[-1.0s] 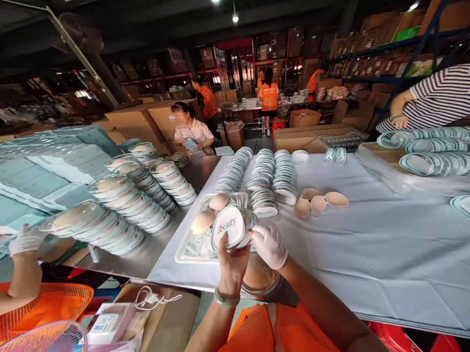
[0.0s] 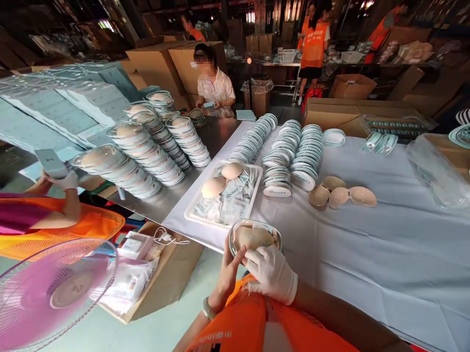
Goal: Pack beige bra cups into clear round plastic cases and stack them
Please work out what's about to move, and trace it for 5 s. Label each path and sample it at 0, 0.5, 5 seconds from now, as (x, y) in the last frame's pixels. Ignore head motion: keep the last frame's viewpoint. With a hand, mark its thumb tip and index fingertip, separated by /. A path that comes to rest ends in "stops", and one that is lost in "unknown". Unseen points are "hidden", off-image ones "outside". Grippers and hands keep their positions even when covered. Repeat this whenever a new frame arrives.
left hand: (241, 242)/(233, 228) (223, 239)/(215, 233) (210, 228)/(194, 216)
right hand: (244, 267)/(245, 255) (282, 182)/(283, 182) (280, 158)/(281, 156)

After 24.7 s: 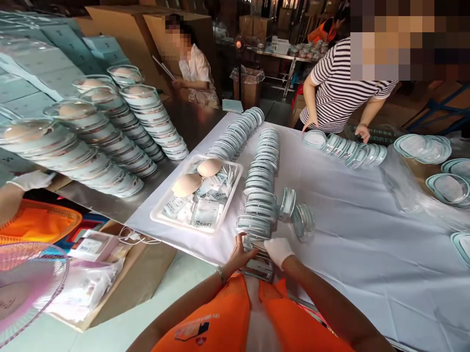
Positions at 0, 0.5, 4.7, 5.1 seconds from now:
clear case with beige bra cups: hidden hidden (142, 228) (139, 176)
clear case with beige bra cups: hidden hidden (161, 203) (150, 141)
left hand: (254, 249)/(246, 235) (250, 246)/(242, 231) (137, 232)/(142, 220) (123, 177)/(129, 180)
right hand: (268, 249)/(268, 249) (270, 248)/(267, 251) (194, 209)/(175, 196) (160, 143)/(160, 141)

